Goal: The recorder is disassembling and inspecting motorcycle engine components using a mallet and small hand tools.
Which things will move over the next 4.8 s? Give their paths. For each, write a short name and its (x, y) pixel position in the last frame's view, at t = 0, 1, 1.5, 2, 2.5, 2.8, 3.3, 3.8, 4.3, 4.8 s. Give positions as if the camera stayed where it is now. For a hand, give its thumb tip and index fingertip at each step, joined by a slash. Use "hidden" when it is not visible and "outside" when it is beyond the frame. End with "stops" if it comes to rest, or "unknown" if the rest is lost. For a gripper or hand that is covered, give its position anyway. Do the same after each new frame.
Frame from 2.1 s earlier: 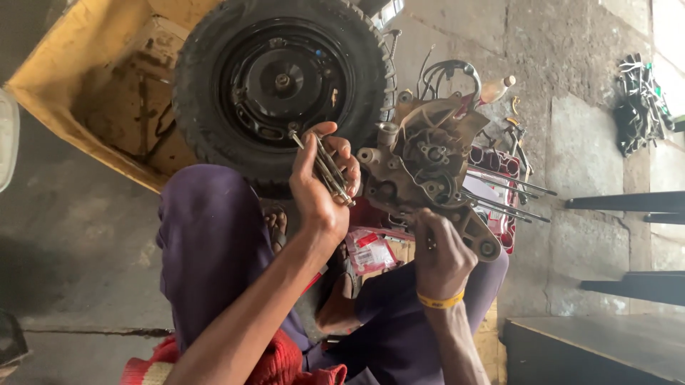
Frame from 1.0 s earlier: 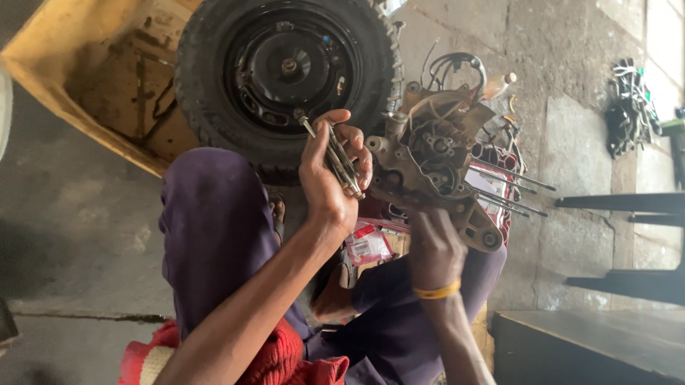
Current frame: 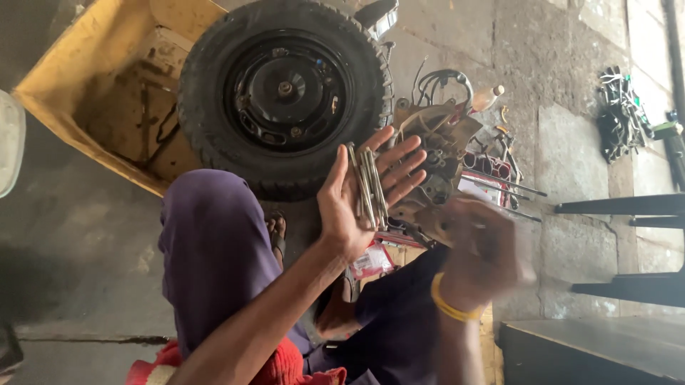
bunch of long steel bolts: (368, 188) (380, 194) (336, 168) (337, 171) (337, 170) (359, 177) (368, 182) (363, 180) (362, 176) (338, 165)
left hand: (337, 144)/(392, 127) (362, 161)/(395, 152) (309, 138)/(336, 118) (313, 139)/(338, 120) (310, 137)/(338, 117) (313, 138)/(369, 116) (320, 138)/(377, 108) (324, 138)/(373, 108) (310, 139)/(369, 108) (313, 137)/(335, 113)
right hand: (453, 205)/(467, 202) (397, 194)/(392, 171) (423, 236)/(426, 221) (410, 231)/(408, 218) (407, 235)/(406, 224) (405, 232)/(407, 210) (386, 225)/(387, 192) (387, 214)/(391, 200) (364, 228)/(363, 195) (409, 218)/(412, 199)

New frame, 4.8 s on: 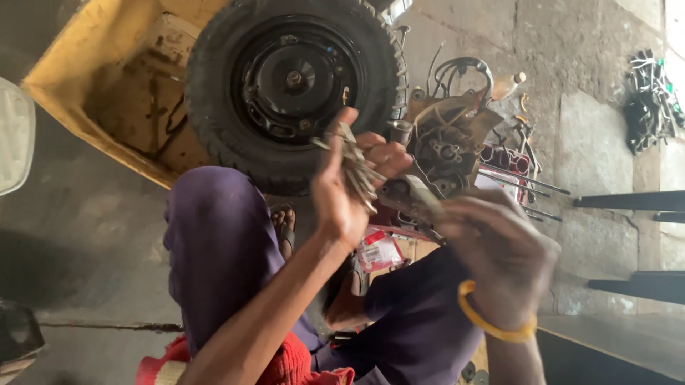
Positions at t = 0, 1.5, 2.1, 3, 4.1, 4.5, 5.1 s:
bunch of long steel bolts: (354, 167) (322, 163) (333, 162) (343, 164) (373, 168) stops
long steel bolt: (426, 197) hidden hidden (417, 135) (421, 141) (437, 148) hidden
left hand: (329, 138)/(352, 112) (294, 132)/(315, 106) (306, 131)/(332, 104) (301, 130)/(349, 104) (323, 123)/(395, 117) (320, 125)/(391, 110) (320, 127)/(381, 105)
right hand: (431, 227)/(435, 207) (389, 224)/(374, 200) (389, 219)/(378, 186) (425, 160)/(433, 146) (429, 143)/(429, 119) (449, 156)/(455, 133) (386, 212)/(390, 201)

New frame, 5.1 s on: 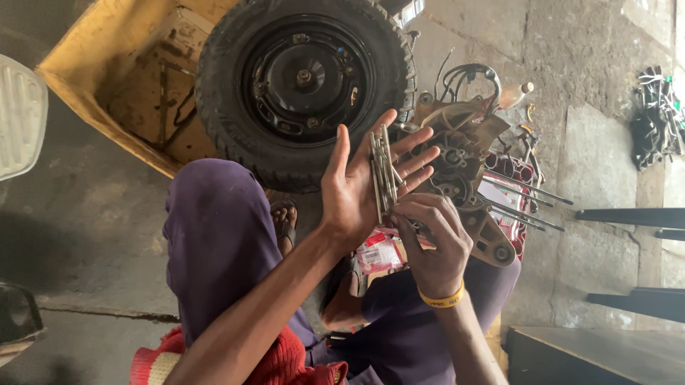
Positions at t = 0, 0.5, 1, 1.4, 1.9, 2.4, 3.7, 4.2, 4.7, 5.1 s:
bunch of long steel bolts: (382, 173) (384, 172) (384, 176) (385, 175) (389, 176) (391, 180) (353, 157) (341, 151) stops
pair of long steel bolts: hidden hidden (412, 186) (411, 184) (416, 183) hidden (415, 238) (398, 215) hidden hidden
left hand: (334, 128)/(396, 109) (341, 129)/(398, 113) (358, 136)/(395, 118) (406, 166)/(402, 119) (412, 170)/(409, 121) (358, 138)/(407, 126) (322, 133)/(352, 109) (313, 128)/(335, 105) stops
right hand: (395, 217)/(400, 206) (397, 224)/(391, 210) (410, 228)/(420, 220) (400, 227)/(412, 218) (400, 227)/(405, 212) (557, 363)/(562, 344) (418, 272)/(425, 264) (403, 232)/(408, 222) (400, 224)/(403, 213) (385, 224)/(384, 211)

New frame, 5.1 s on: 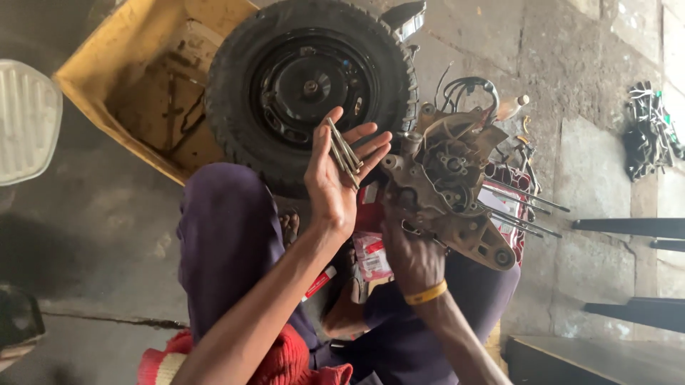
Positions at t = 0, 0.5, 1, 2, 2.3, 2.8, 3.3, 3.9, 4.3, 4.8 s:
bunch of long steel bolts: (344, 153) (381, 182) (386, 164) (398, 94) (396, 92) (395, 90) (394, 86) (399, 96) (451, 127) (417, 108)
left hand: (317, 130)/(339, 108) (374, 160)/(393, 150) (384, 130)/(403, 125) (402, 71)/(417, 70) (401, 70)/(414, 69) (400, 71)/(412, 69) (398, 68)/(411, 65) (391, 62)/(423, 68) (450, 98)/(466, 98) (432, 87)/(449, 79)
right hand: (387, 224)/(387, 211) (389, 221)/(394, 188) (480, 202)/(474, 197) (451, 147)/(446, 144) (452, 145)/(447, 138) (454, 147)/(447, 142) (438, 152)/(432, 147) (458, 146)/(447, 132) (449, 148)/(453, 117) (542, 154)/(537, 143)

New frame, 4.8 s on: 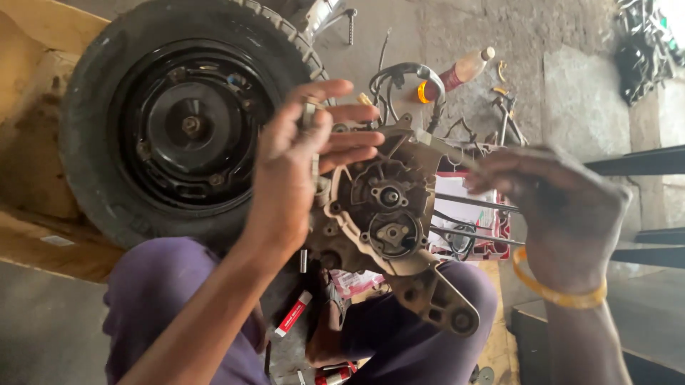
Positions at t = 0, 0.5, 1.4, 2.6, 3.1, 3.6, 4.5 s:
bunch of long steel bolts: (310, 144) (326, 150) (359, 157) (321, 138) (315, 142) (312, 150) (345, 162)
steel flange bolt: (447, 151) (422, 232) (415, 174) hidden hidden hidden hidden
left hand: (322, 112)/(349, 89) (332, 113)/(354, 99) (347, 103)/(386, 97) (298, 88)/(335, 66) (301, 91)/(336, 73) (301, 97)/(335, 76) (310, 105)/(373, 101)
right hand: (497, 174)/(488, 161) (457, 224)/(446, 210) (421, 134)/(418, 108) (451, 134)/(454, 118) (430, 157)/(428, 149) (427, 165)/(405, 149) (439, 144)/(435, 118)

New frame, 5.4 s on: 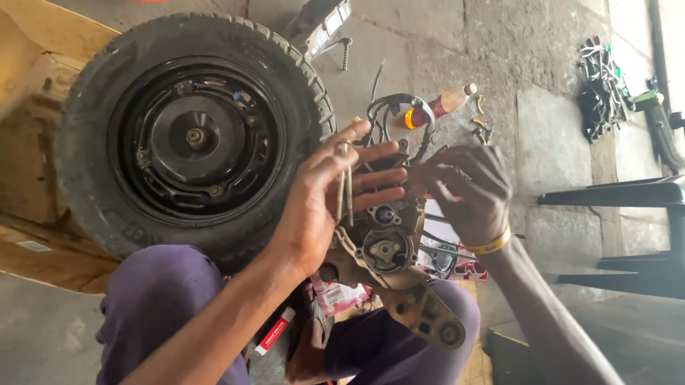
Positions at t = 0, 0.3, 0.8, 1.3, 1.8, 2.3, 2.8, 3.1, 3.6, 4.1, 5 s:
bunch of long steel bolts: (345, 186) (318, 168) (316, 167) (319, 166) (316, 169) (320, 166) (385, 198) (433, 189) (455, 162) (379, 134) (390, 142)
steel flange bolt: hidden hidden hidden hidden hidden hidden hidden hidden (516, 211) (481, 241) (484, 235)
left hand: (347, 153)/(363, 120) (308, 127)/(336, 92) (307, 126)/(334, 91) (308, 127)/(336, 93) (306, 128)/(334, 94) (312, 129)/(339, 95) (398, 167)/(410, 133) (447, 179)/(466, 126) (474, 159)/(490, 145) (399, 132)/(416, 128) (414, 146)/(418, 128)
right hand: (423, 173)/(428, 169) (414, 188)/(412, 178) (409, 197)/(410, 192) (416, 195)/(420, 196) (423, 196)/(421, 192) (428, 206)/(412, 190) (481, 205)/(480, 176) (445, 193)/(457, 153) (517, 212)/(540, 186) (487, 243)/(503, 220) (492, 233)/(513, 217)

